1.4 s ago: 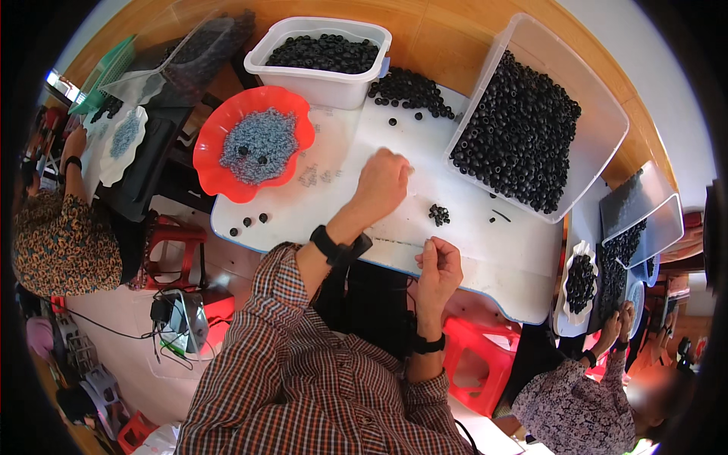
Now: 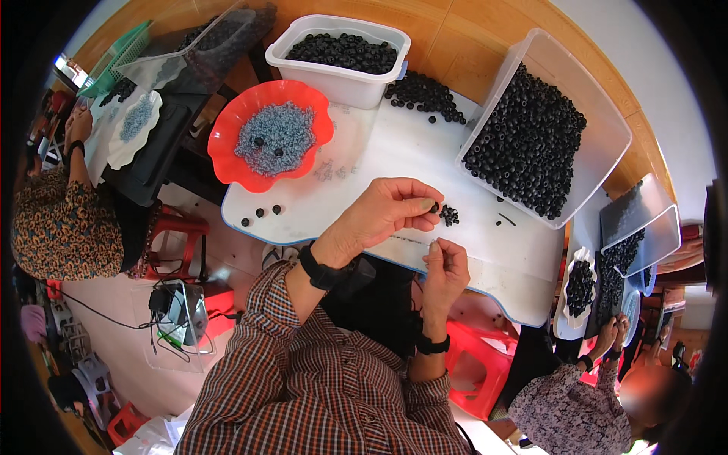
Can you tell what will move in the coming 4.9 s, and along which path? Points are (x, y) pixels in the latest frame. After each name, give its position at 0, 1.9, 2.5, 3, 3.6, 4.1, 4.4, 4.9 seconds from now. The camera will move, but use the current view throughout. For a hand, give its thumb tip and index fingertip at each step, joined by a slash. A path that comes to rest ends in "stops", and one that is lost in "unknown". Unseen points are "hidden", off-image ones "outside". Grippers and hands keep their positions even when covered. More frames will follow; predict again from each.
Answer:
small black plastic wheel: (435, 208) (412, 238) (407, 235) (408, 235) (409, 236) (414, 237) (416, 240) (411, 232)
left hand: (428, 200)/(439, 197) (405, 233)/(416, 228) (400, 230)/(411, 225) (399, 230)/(411, 225) (400, 231)/(413, 225) (403, 232)/(416, 227) (406, 234)/(419, 228) (400, 225)/(415, 219)
right hand: (435, 246)/(438, 244) (422, 240)/(426, 237) (458, 230)/(463, 223) (457, 227)/(461, 225) (416, 240)/(421, 234) (423, 238)/(427, 231) (428, 237)/(430, 230) (420, 242)/(425, 234)

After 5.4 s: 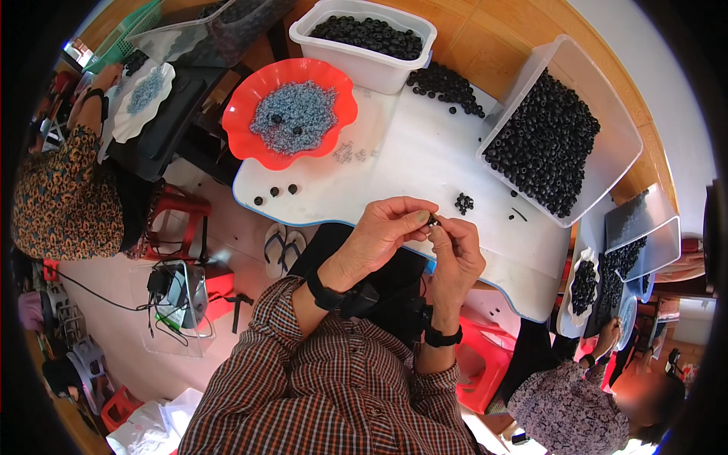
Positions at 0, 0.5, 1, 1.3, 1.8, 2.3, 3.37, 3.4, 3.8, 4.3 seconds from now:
small black plastic wheel: (431, 220) (429, 219) (431, 220) (430, 220) (431, 220) (424, 220) (419, 214) (419, 213) (415, 214) hidden
left hand: (420, 214)/(433, 208) (421, 214)/(432, 207) (421, 215)/(432, 212) (421, 215)/(433, 210) (426, 215)/(433, 208) (432, 226)/(433, 216) (406, 206)/(423, 202) (406, 205)/(424, 202) (404, 203)/(422, 204) (417, 218)/(421, 221)
right hand: (435, 230)/(440, 222) (432, 229)/(439, 222) (432, 228)/(439, 222) (432, 228)/(438, 223) (433, 228)/(439, 221) (428, 230)/(434, 223) (438, 230)/(431, 227) (439, 230)/(431, 227) (437, 231)/(430, 226) (424, 230)/(424, 221)

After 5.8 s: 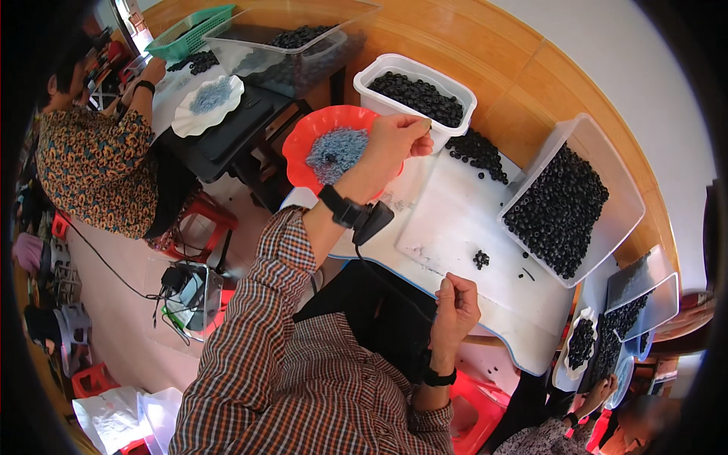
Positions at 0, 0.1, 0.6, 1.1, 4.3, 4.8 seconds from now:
left hand: (429, 123)/(432, 127) (429, 115)/(431, 121) (424, 106)/(420, 111) (423, 97)/(419, 109) (102, 367)/(110, 374) (514, 255)/(518, 244)
right hand: (446, 283)/(448, 279) (447, 284)/(449, 280) (450, 286)/(451, 282) (448, 288)/(449, 284) (430, 293)/(434, 290) (498, 288)/(502, 285)

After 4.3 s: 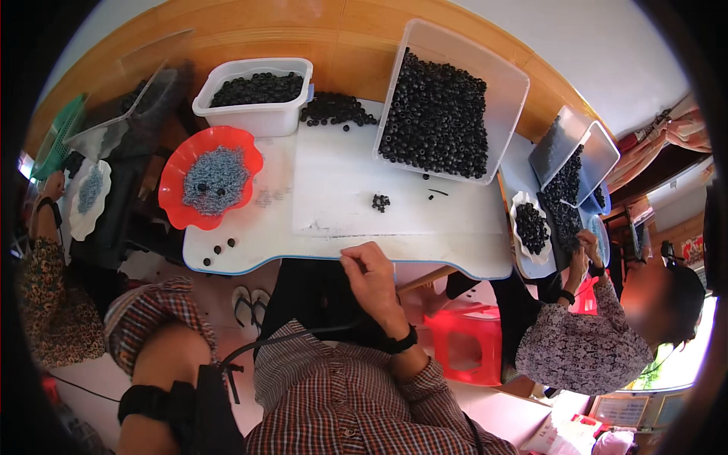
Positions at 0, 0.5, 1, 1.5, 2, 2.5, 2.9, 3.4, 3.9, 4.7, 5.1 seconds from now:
left hand: outside (361, 183)/(368, 170) (413, 169)/(409, 174) (415, 147)/(410, 154) (415, 115)/(410, 106) (414, 113)/(413, 98) (425, 114)/(418, 96) (425, 106)/(410, 85) (428, 102)/(411, 82) (416, 72)/(416, 75) (429, 71)/(434, 75)
right hand: (333, 261)/(335, 256) (399, 219)/(401, 214) (424, 177)/(420, 170) (424, 161)/(420, 152) (429, 131)/(423, 113) (454, 115)/(453, 100) (460, 114)/(467, 110) (447, 105)/(462, 105) (448, 97)/(463, 101) (452, 77)/(443, 81) (447, 76)/(442, 79)

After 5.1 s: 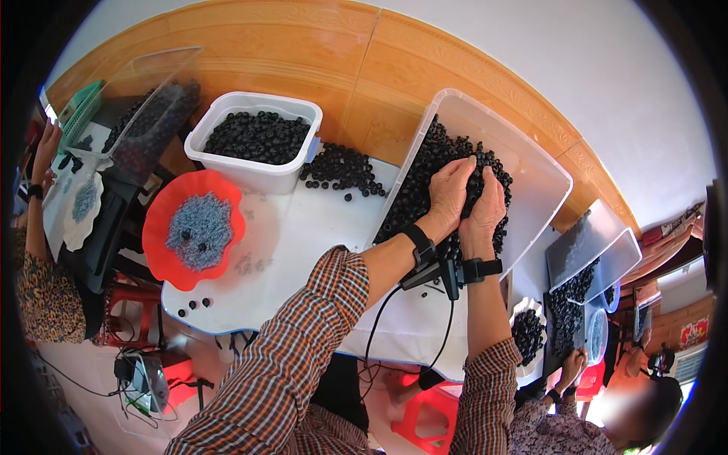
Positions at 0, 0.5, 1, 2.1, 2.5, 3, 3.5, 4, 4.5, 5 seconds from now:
handful of black plastic wheels: (473, 188) (477, 193) (472, 188) (466, 182) (466, 187) (464, 187) (467, 194) (469, 197) (470, 200) (469, 206)
left hand: (471, 159)/(474, 162) (478, 167)/(478, 168) (472, 161)/(475, 165) (464, 156)/(469, 158) (466, 160)/(470, 162) (465, 162)/(469, 162) (468, 167)/(472, 169) (469, 170)/(473, 172) (471, 175)/(474, 177) (471, 179)/(474, 182)
right hand: (489, 169)/(483, 169) (494, 176)/(487, 174) (489, 172)/(483, 171) (482, 164)/(478, 166) (485, 169)/(476, 172) (483, 170)/(475, 175) (486, 176)/(479, 179) (487, 181)/(480, 183) (488, 184)/(481, 185) (490, 189)/(483, 189)

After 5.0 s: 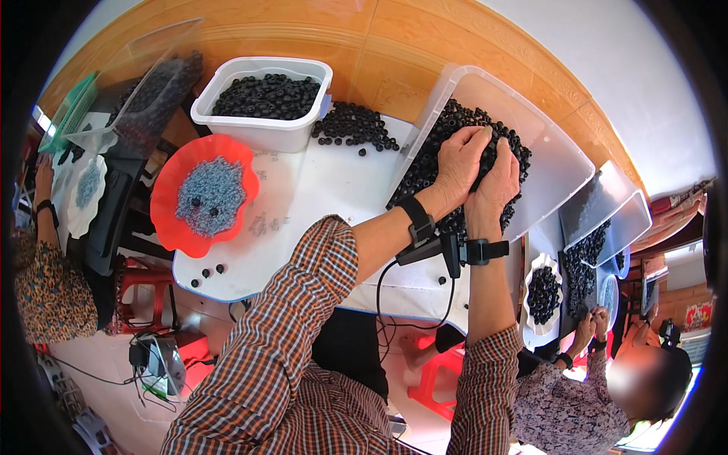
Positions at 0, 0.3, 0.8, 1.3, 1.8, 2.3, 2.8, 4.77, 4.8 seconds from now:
handful of black plastic wheels: (487, 158) (485, 172) (410, 228) (355, 216) (354, 212) (356, 205) (357, 202) (378, 225) (378, 225)
left hand: (488, 131)/(491, 135) (483, 144)/(486, 147) (398, 201)/(406, 191) (340, 196)/(347, 191) (339, 194)/(345, 187) (343, 193)/(345, 183) (341, 190)/(352, 184) (393, 190)/(385, 185) (393, 190)/(385, 185)
right hand: (507, 141)/(499, 142) (505, 155)/(497, 155) (428, 205)/(423, 202) (364, 199)/(361, 199) (362, 197)/(359, 192) (364, 199)/(371, 184) (362, 200)/(360, 192) (505, 227)/(505, 224) (506, 226)/(506, 223)

